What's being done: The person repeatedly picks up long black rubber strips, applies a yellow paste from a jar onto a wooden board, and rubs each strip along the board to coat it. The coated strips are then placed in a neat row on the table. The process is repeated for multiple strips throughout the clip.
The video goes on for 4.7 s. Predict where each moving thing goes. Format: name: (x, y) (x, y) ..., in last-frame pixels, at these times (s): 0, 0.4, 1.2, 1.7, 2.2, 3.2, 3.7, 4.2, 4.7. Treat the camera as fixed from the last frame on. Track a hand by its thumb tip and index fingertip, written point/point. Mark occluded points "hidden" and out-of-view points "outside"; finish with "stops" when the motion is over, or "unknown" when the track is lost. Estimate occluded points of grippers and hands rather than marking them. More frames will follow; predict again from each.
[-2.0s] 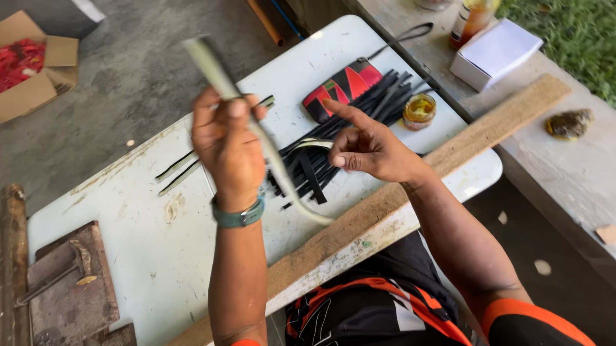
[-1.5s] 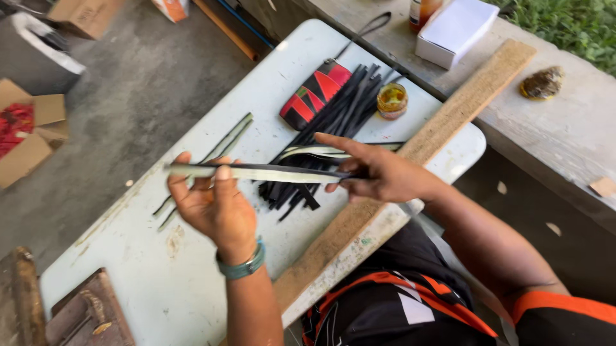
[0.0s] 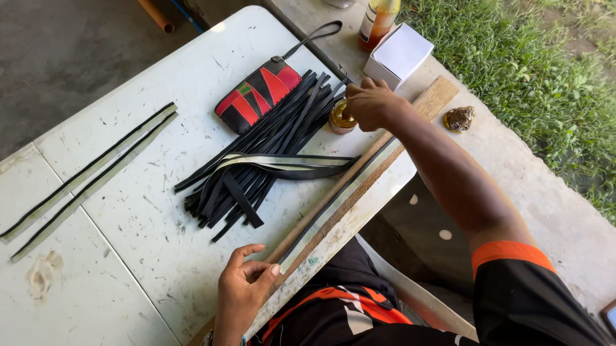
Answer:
long black rubber strip with pale side: (337, 200) (349, 191) (342, 193) (345, 191) (338, 207) (346, 194) (349, 194) (352, 191) (345, 192)
right hand: (371, 118)/(344, 121) (462, 142)/(450, 114) (439, 153)/(420, 112) (422, 175)/(397, 136) (398, 129)/(359, 113) (425, 194)/(393, 153) (408, 200)/(374, 161) (382, 219)/(344, 188) (367, 230)/(342, 185)

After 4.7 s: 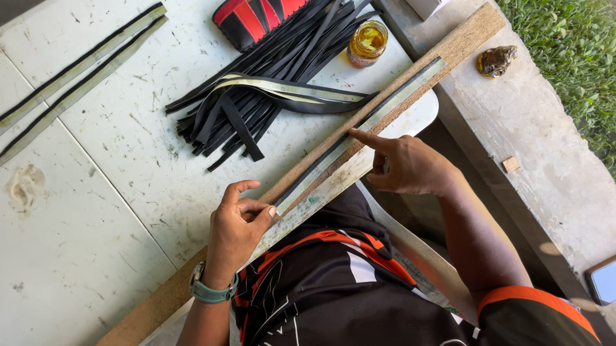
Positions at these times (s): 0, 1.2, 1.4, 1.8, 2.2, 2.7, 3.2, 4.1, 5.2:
long black rubber strip with pale side: (354, 135) (349, 140) (350, 139) (346, 142) (345, 143) (347, 144) (342, 145) (346, 140) (343, 148)
left hand: (272, 208)/(258, 183) (267, 205)/(252, 179) (265, 208)/(249, 183) (263, 210)/(245, 186) (264, 212)/(246, 189) (257, 212)/(239, 191) (266, 216)/(240, 196) (269, 214)/(258, 203) (257, 213)/(240, 197)
right hand: (372, 177)/(351, 127) (426, 84)/(393, 64) (419, 182)/(374, 123) (378, 195)/(337, 144) (352, 209)/(306, 163) (324, 235)/(283, 193) (319, 224)/(290, 185) (367, 164)/(349, 133) (400, 61)/(364, 52)

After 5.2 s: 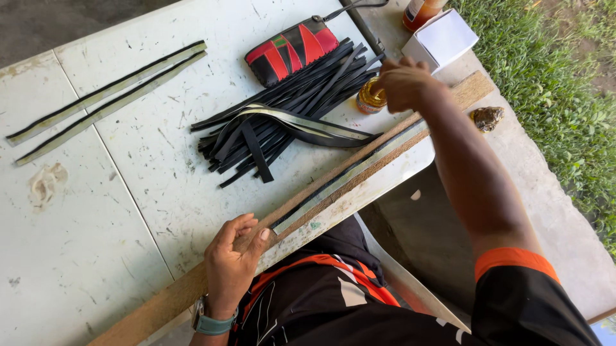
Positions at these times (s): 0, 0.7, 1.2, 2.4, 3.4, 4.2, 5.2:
long black rubber strip with pale side: (348, 175) (343, 163) (357, 159) (355, 170) (159, 104) (97, 97) (119, 92)
left hand: (265, 231)/(251, 215) (278, 256)/(274, 231) (267, 247)/(261, 240) (266, 228)/(257, 218) (37, 174)/outside outside outside
right hand: (401, 104)/(370, 95) (333, 242)/(290, 201) (321, 246)/(278, 216) (440, 146)/(430, 131) (276, 62)/(247, 47) (226, 69)/(190, 57) (232, 65)/(200, 27)

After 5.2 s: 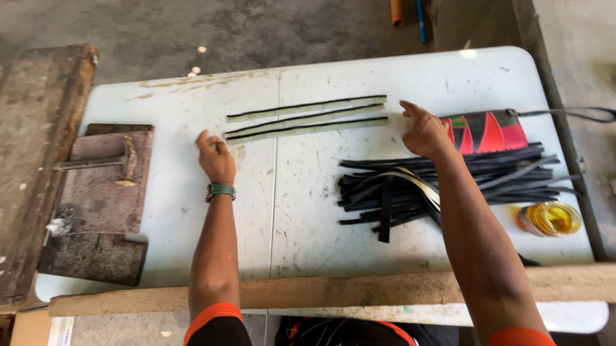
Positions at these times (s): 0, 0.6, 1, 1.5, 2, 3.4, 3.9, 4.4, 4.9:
long black rubber strip with pale side: (424, 186) (441, 193) (473, 218) (485, 262) (490, 315) (504, 263) (508, 272) (488, 272) (479, 268)
long black rubber strip with pale side: hidden hidden hidden (483, 247) (497, 241) (445, 210) stops
left hand: (217, 143)/(206, 132) (426, 173)/(426, 167) (433, 204)/(429, 200) (416, 238)/(417, 237) (465, 240)/(447, 236) (406, 273)/(405, 264) (419, 279)/(414, 268) (399, 276)/(392, 267) (379, 281)/(375, 263)
right hand: (415, 138)/(405, 99) (454, 193)/(465, 144) (507, 245)/(517, 193) outside outside outside outside outside/(613, 216) (595, 233)/(570, 218)

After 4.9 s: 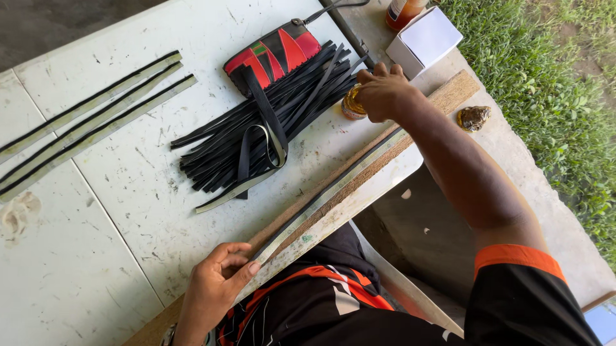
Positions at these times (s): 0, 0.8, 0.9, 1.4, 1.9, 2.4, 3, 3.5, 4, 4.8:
long black rubber strip with pale side: (329, 190) (326, 190) (326, 189) (327, 191) (330, 190) (329, 192) (328, 191) (325, 191) (329, 191) (362, 169)
left hand: (257, 263)/(248, 247) (249, 264)/(243, 251) (249, 264)/(243, 251) (250, 267)/(243, 254) (252, 270)/(245, 255) (253, 269)/(245, 256) (253, 270)/(246, 256) (251, 270)/(244, 257) (254, 269)/(247, 257) (286, 240)/(280, 233)
right hand: (383, 115)/(367, 111) (428, 162)/(410, 122) (429, 158)/(409, 120) (420, 163)/(398, 127) (402, 182)/(370, 149) (397, 185)/(374, 151) (406, 162)/(372, 133) (427, 131)/(430, 100) (378, 195)/(358, 159) (430, 152)/(416, 122)

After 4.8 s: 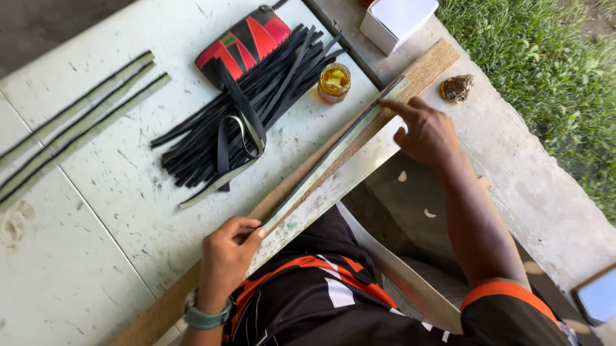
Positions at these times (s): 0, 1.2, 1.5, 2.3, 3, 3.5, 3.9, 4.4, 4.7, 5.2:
long black rubber strip with pale side: (332, 154) (316, 157) (313, 157) (309, 157) (303, 166) (309, 169) (305, 158) (302, 159) (300, 159) (291, 165)
left hand: (263, 230)/(257, 223) (242, 233)/(242, 230) (241, 235)/(239, 232) (243, 239)/(241, 236) (241, 244)/(236, 237) (240, 244)/(233, 237) (249, 258)/(238, 238) (254, 265)/(243, 241) (256, 266)/(242, 240) (247, 269)/(236, 249)
right hand: (400, 131)/(382, 102) (402, 121)/(373, 90) (370, 184)/(331, 141) (341, 192)/(301, 154) (316, 172)/(296, 149) (364, 93)/(344, 89) (381, 123)/(346, 94) (324, 224)/(276, 185) (314, 225)/(266, 192) (292, 244)/(245, 213)

